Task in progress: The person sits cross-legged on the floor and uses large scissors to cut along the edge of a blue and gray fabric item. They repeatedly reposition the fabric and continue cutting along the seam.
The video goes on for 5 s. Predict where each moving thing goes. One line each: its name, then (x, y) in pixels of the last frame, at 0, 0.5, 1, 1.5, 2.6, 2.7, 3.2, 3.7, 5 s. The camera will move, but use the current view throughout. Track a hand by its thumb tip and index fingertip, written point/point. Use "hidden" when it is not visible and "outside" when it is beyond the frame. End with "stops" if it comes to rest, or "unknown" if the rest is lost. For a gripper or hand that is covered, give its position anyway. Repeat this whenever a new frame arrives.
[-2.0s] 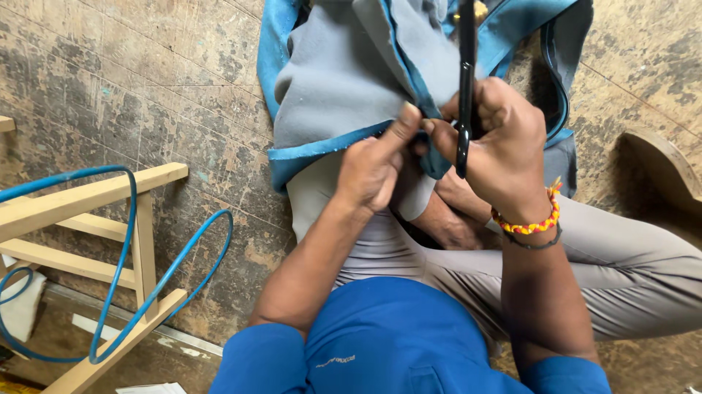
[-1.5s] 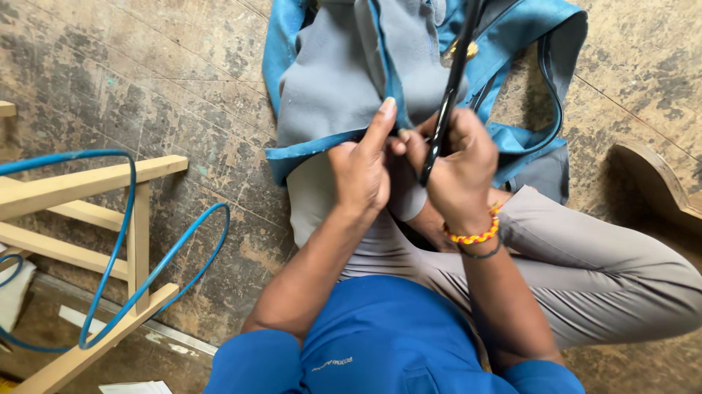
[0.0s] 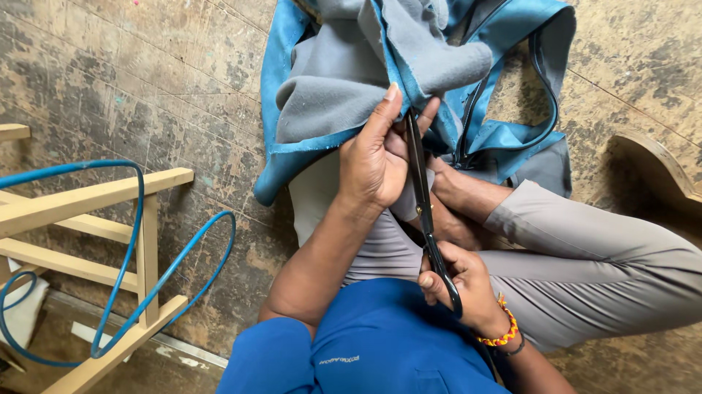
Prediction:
large black scissors: (426, 210) (430, 208) (440, 211) (441, 46) (460, 93) (457, 101) (425, 20) outside (426, 209)
blue and gray fabric item: (395, 82) (389, 83) (390, 85) (392, 75) (396, 89) (400, 89) (399, 78) (395, 64) (420, 62)
left hand: (390, 95)/(400, 93) (392, 94)/(405, 94) (402, 104)/(411, 91) (387, 106)/(392, 100) (404, 129)/(410, 135) (395, 130)/(400, 131) (390, 126)/(396, 115) (382, 82)/(381, 81) (375, 74)/(415, 66)
right hand: (420, 279)/(428, 279) (423, 274)/(431, 277) (420, 269)/(429, 268) (406, 131)/(430, 119) (413, 154)/(431, 152) (412, 156)/(429, 154) (393, 122)/(428, 113) (427, 57)/(448, 58) (416, 286)/(420, 277)

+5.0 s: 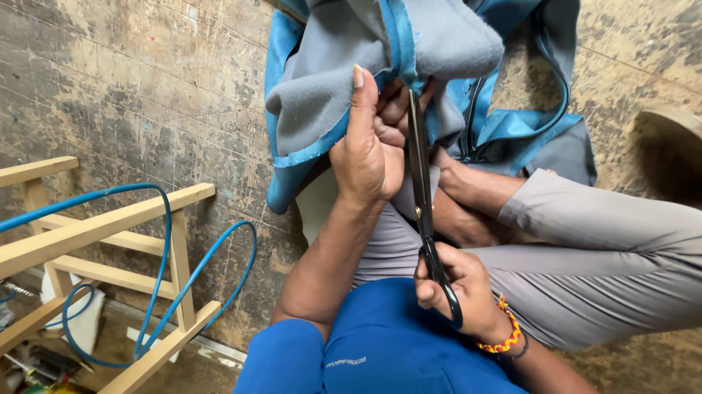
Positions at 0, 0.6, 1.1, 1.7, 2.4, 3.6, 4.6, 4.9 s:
large black scissors: (423, 210) (424, 201) (425, 203) (424, 197) (421, 197) (413, 199) stops
left hand: (356, 83)/(396, 70) (365, 85)/(416, 88) (352, 91)/(407, 84) (352, 99)/(414, 99) (348, 96)/(412, 91) (335, 108)/(414, 99) (331, 101)/(412, 92) (332, 108)/(410, 91)
right hand: (415, 289)/(423, 279) (419, 276)/(424, 275) (418, 279)/(425, 277) (421, 271)/(427, 273) (423, 273)/(428, 278) (421, 275)/(424, 280) (415, 272)/(421, 278) (422, 273)/(423, 279)

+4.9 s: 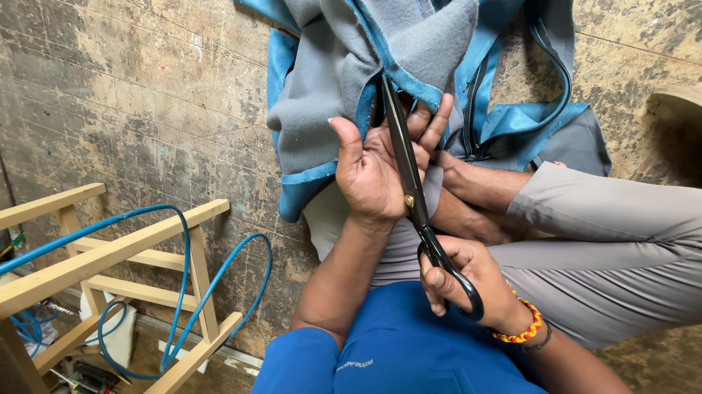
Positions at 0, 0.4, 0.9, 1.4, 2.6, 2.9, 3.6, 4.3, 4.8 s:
large black scissors: (415, 201) (415, 198) (422, 198) (430, 36) (378, 32) (360, 27) (428, 7) (433, 200) (428, 197)
blue and gray fabric item: (397, 66) (399, 65) (400, 61) (394, 74) (372, 82) (355, 78) (371, 76) (379, 46) (387, 47)
left hand: (331, 121)/(404, 99) (333, 121)/(410, 110) (330, 116)/(409, 98) (340, 144)/(394, 114) (359, 151)/(365, 156) (369, 156)/(366, 153) (357, 120)/(357, 110) (351, 84)/(403, 72) (349, 94)/(393, 72)
right hand: (430, 277)/(433, 283) (429, 274)/(432, 280) (421, 262)/(431, 267) (406, 129)/(435, 119) (345, 120)/(378, 109) (348, 96)/(385, 79) (389, 49)/(414, 49) (428, 279)/(437, 270) (425, 275)/(435, 267)

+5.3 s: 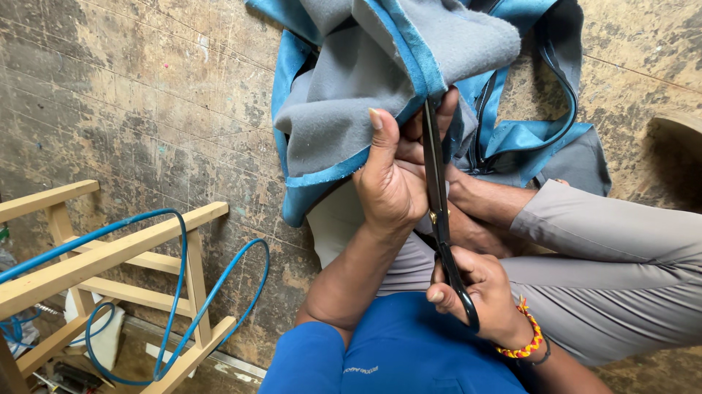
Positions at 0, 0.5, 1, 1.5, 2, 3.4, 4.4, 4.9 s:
large black scissors: (439, 216) (440, 218) (445, 213) (452, 210) (461, 203) (561, 124) (485, 45) (476, 84)
blue and gray fabric item: (408, 71) (408, 71) (412, 68) (416, 66) (414, 69) (403, 74) (407, 91) (404, 96)
left hand: (374, 116)/(425, 102) (367, 118)/(424, 99) (371, 116)/(423, 101) (367, 120)/(426, 95) (376, 121)/(443, 96) (371, 134)/(431, 108) (408, 131)/(414, 127) (403, 140)/(401, 125)
right hand: (429, 293)/(442, 292) (429, 294)/(442, 291) (433, 288)/(449, 290) (439, 285)/(454, 285) (447, 275)/(463, 279) (472, 202)/(490, 186) (432, 148)/(452, 143) (435, 153)/(453, 148)

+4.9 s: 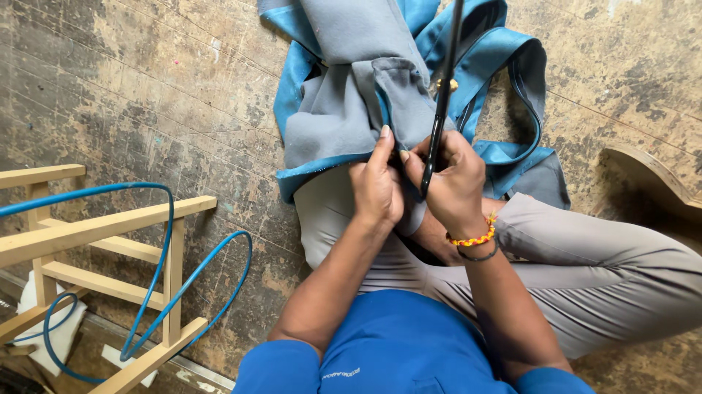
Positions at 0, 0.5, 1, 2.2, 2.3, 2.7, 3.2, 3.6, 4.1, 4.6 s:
large black scissors: (445, 85) (451, 38) (450, 27) (421, 199) (421, 199) (424, 197) (427, 193) (426, 191) (506, 70) (460, 21)
blue and gray fabric item: (386, 93) (380, 89) (375, 82) (381, 74) (381, 74) (379, 68) (377, 73) (377, 73) (379, 90) (367, 91)
left hand: (383, 134)/(383, 122) (376, 122)/(377, 110) (368, 114)/(383, 111) (385, 83)/(407, 74) (387, 84)/(409, 73) (371, 79)/(406, 66) (375, 85)/(415, 72) (377, 82)/(420, 68) (407, 127)/(421, 140) (385, 129)/(390, 121)
right hand: (409, 143)/(425, 140) (403, 97)/(425, 96) (406, 79)/(429, 80) (411, 262)/(422, 270) (412, 261)/(424, 268) (413, 262)/(426, 269) (417, 255)/(431, 262) (412, 253)/(430, 259) (429, 143)/(457, 138) (408, 76)/(429, 72)

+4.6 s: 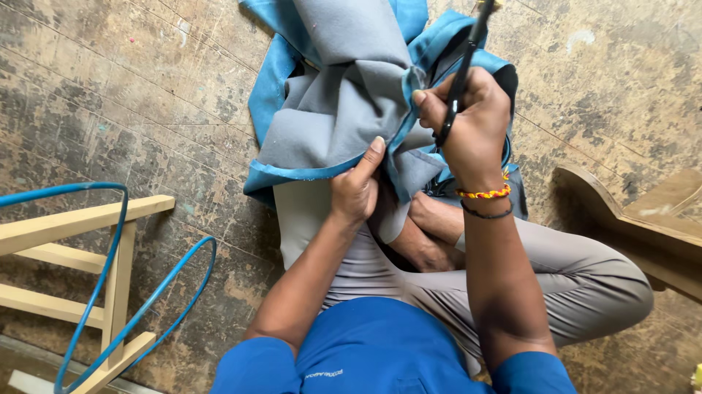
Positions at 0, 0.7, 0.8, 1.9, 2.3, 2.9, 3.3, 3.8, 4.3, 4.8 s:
large black scissors: (469, 49) (510, 35) (515, 25) (466, 66) (462, 81) (403, 223) (402, 219) (403, 219) (406, 217) (481, 174)
blue and gray fabric item: (367, 104) (370, 102) (374, 97) (377, 86) (379, 88) (386, 99) (386, 101) (387, 102) (384, 101) (381, 104)
left hand: (380, 143)/(385, 135) (391, 125)/(404, 117) (382, 111)/(401, 107) (402, 128)/(407, 127) (380, 131)/(388, 128) (374, 112)/(398, 104) (376, 114)/(407, 109) (377, 116)/(408, 110) (381, 115)/(410, 112) (375, 122)/(403, 128)
right hand: (413, 95)/(433, 94) (432, 94)/(450, 96) (432, 98)/(448, 101) (411, 136)/(424, 135) (420, 162)/(431, 162) (401, 287)/(402, 283) (400, 286)/(403, 284) (402, 284)/(406, 284) (398, 278)/(408, 285) (417, 227)/(433, 220)

